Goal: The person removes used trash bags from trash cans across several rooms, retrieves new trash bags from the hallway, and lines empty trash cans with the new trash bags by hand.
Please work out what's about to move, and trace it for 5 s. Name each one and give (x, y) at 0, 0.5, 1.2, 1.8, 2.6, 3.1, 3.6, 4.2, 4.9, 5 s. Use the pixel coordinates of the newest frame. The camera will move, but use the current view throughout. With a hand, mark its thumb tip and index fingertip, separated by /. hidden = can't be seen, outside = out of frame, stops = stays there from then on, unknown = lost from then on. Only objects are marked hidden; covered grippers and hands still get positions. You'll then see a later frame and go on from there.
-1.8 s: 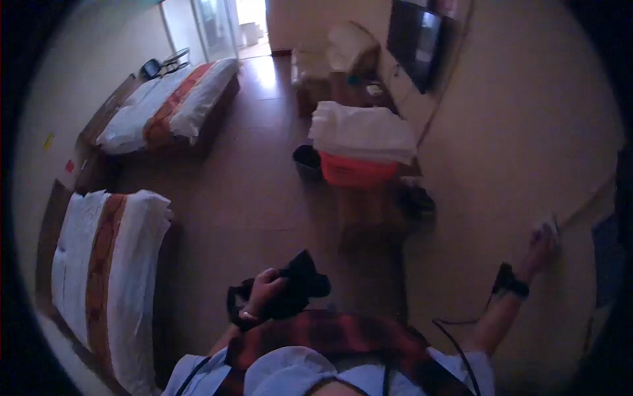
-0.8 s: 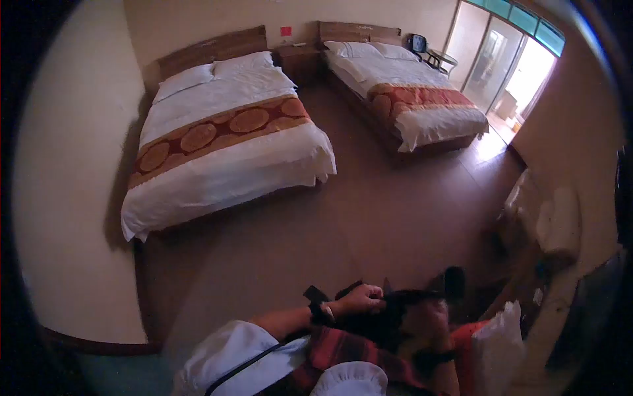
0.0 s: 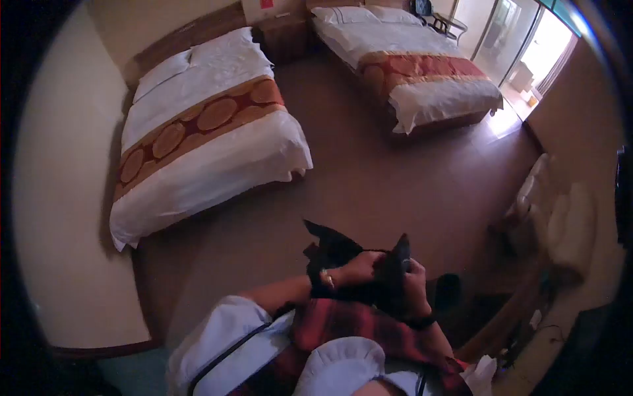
black trash bag: (392, 272) (455, 230) (467, 213) (504, 268) (467, 292) (451, 295) (439, 289) (442, 294) (450, 295) (444, 297)
bunch of black trash bags: (336, 252) (423, 233) (468, 166) (509, 212) (468, 252) (449, 260) (451, 259) (452, 263) stops
left hand: (392, 272)/(394, 264) (445, 221)/(443, 222) (474, 214)/(476, 217) (497, 226)/(504, 229) (464, 262)/(467, 265) (448, 254)/(451, 254) (448, 268)/(446, 269) (455, 270)/(453, 270) (446, 270)/(451, 273) (445, 275)/(449, 281)
right hand: (398, 263)/(395, 259) (471, 246)/(469, 240) (479, 215)/(482, 215) (495, 298)/(500, 297) (464, 313)/(468, 314) (440, 299)/(445, 302) (429, 299)/(430, 299) (438, 321)/(441, 320) (440, 308)/(445, 306) (427, 307)/(430, 305)

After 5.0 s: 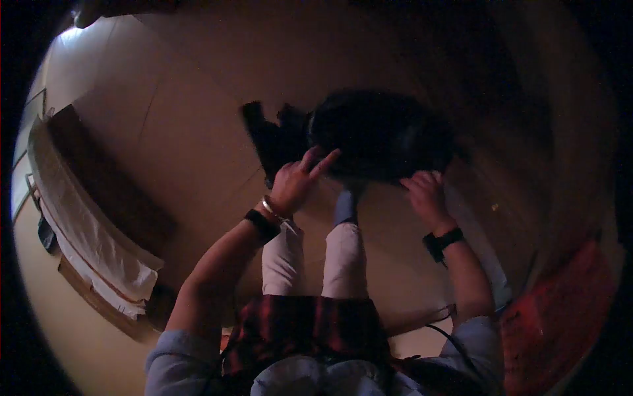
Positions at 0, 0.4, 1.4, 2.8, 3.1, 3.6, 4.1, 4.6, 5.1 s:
black trash bag: (379, 137) (368, 140) (352, 179) hidden hidden hidden hidden hidden hidden
bunch of black trash bags: (275, 139) (281, 152) (257, 178) (94, 352) hidden hidden hidden hidden hidden
dark green trash can: (368, 137) (368, 137) (330, 150) hidden hidden hidden hidden hidden hidden
left hand: (317, 177)/(332, 155) (309, 186)/(311, 178) (294, 203)/(289, 177) (71, 333)/(69, 329) unknown
right hand: (409, 192)/(404, 182) (399, 180)/(397, 175) (356, 151)/(360, 141) (65, 335)/(63, 320) unknown

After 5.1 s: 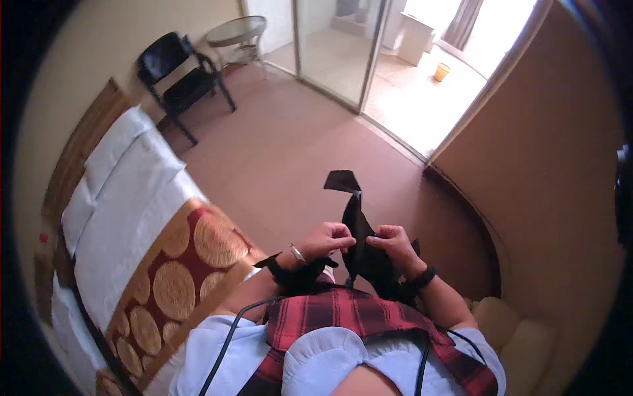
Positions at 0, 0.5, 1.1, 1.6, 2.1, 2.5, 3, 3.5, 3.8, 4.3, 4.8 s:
black trash bag: (366, 252) (390, 131) (427, 72) (436, 55) (453, 61) (465, 56) (472, 42) (459, 65) (463, 68) (461, 57) (452, 60)
bunch of black trash bags: (307, 274) (377, 145) (418, 74) (427, 51) (432, 51) (450, 42) (461, 36) (441, 49) (445, 53) (452, 58) (448, 68)
left hand: (353, 242)/(349, 246) (402, 134)/(397, 138) (428, 67)/(426, 69) (434, 48)/(434, 47) (436, 44)/(436, 45) (465, 55)/(466, 50) (459, 29)/(463, 27) (444, 53)/(443, 54) (450, 58)/(451, 59) (449, 55)/(449, 53) (448, 67)/(446, 67)
right hand: (368, 239)/(372, 243) (402, 131)/(402, 134) (428, 65)/(428, 69) (440, 59)/(440, 60) (477, 80)/(476, 80) (467, 54)/(466, 56) (488, 53)/(489, 51) (475, 76)/(472, 76) (476, 75)/(475, 75) (471, 59)/(468, 57) (460, 58)/(459, 57)

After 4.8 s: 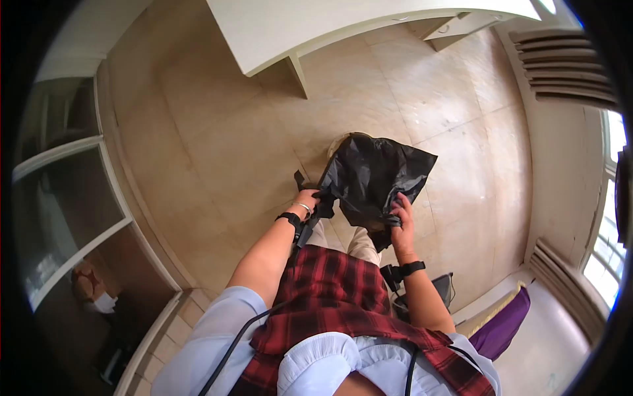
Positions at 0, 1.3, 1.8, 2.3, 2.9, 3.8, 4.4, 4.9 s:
black trash bag: (374, 180) (357, 146) (361, 148) (355, 166) (349, 155) (360, 161) (433, 195) (478, 159)
bunch of black trash bags: (316, 203) (311, 154) (308, 148) (307, 174) hidden hidden hidden hidden
yellow plastic wastebasket: (339, 147) (339, 147) (339, 147) (339, 147) (343, 147) (349, 148) (416, 167) (465, 162)
left hand: (319, 200)/(321, 191) (311, 133)/(313, 129) (311, 161)/(318, 143) (323, 201)/(329, 197) (321, 168)/(321, 167) (338, 170)/(331, 153) (395, 199)/(399, 171) (455, 151)/(454, 126)
right hand: (393, 219)/(392, 214) (392, 135)/(391, 137) (388, 161)/(383, 148) (378, 194)/(376, 189) (373, 176)/(373, 173) (351, 159)/(354, 155) unknown

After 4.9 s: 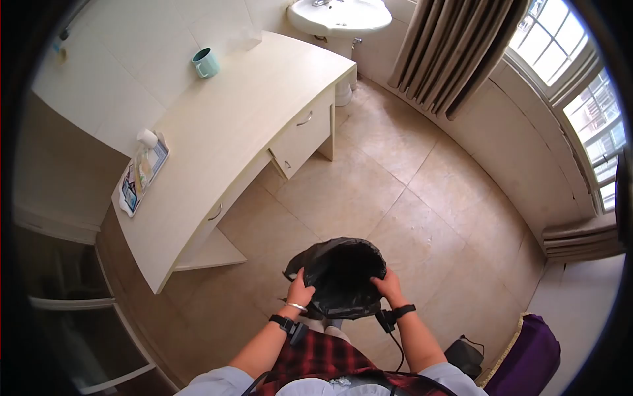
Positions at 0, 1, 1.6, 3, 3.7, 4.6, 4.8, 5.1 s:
black trash bag: (341, 277) (375, 157) (332, 121) (323, 197) (263, 212) hidden hidden hidden
bunch of black trash bags: hidden (293, 223) (358, 189) (340, 243) (298, 296) (187, 389) (147, 389) (134, 388)
yellow plastic wastebasket: (341, 280) (375, 157) (333, 119) (324, 197) (265, 214) hidden hidden hidden
left hand: (312, 284)/(302, 264) (283, 228)/(284, 229) (340, 193)/(340, 195) (352, 267)/(345, 266) (291, 341)/(286, 341) outside outside outside
right hand: (377, 276)/(381, 266) (388, 176)/(391, 178) (348, 130)/(351, 131) (338, 194)/(339, 195) (296, 252)/(290, 255) (141, 328)/(149, 340) (109, 334)/(116, 346) (111, 335)/(118, 340)

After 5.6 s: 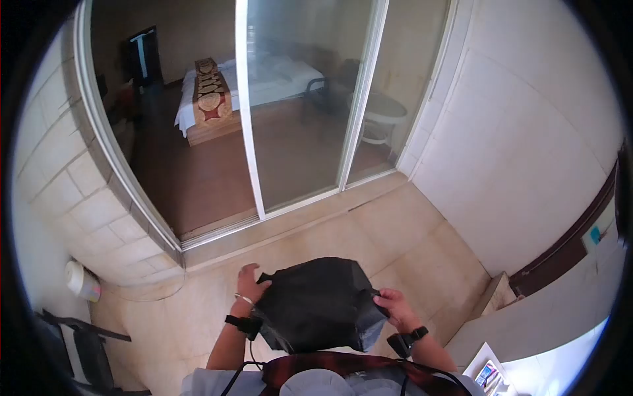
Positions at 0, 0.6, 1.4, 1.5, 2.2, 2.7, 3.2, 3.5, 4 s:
bunch of black trash bags: (318, 305) (402, 216) (476, 189) (480, 192) (519, 223) (533, 250) (548, 238) (553, 237) (555, 238)
left hand: (268, 282)/(257, 265) (430, 230)/(424, 226) (478, 199)/(478, 197) (482, 201)/(482, 199) (521, 230)/(520, 231) (533, 245)/(530, 246) (551, 234)/(550, 235) (552, 237)/(551, 237) (557, 243)/(557, 244)
right hand: (374, 299)/(374, 299) (435, 221)/(433, 220) (486, 198)/(484, 199) (487, 204)/(486, 204) (523, 230)/(522, 231) (528, 248)/(528, 249) (546, 236)/(546, 238) (554, 235)/(553, 238) (559, 245)/(558, 246)

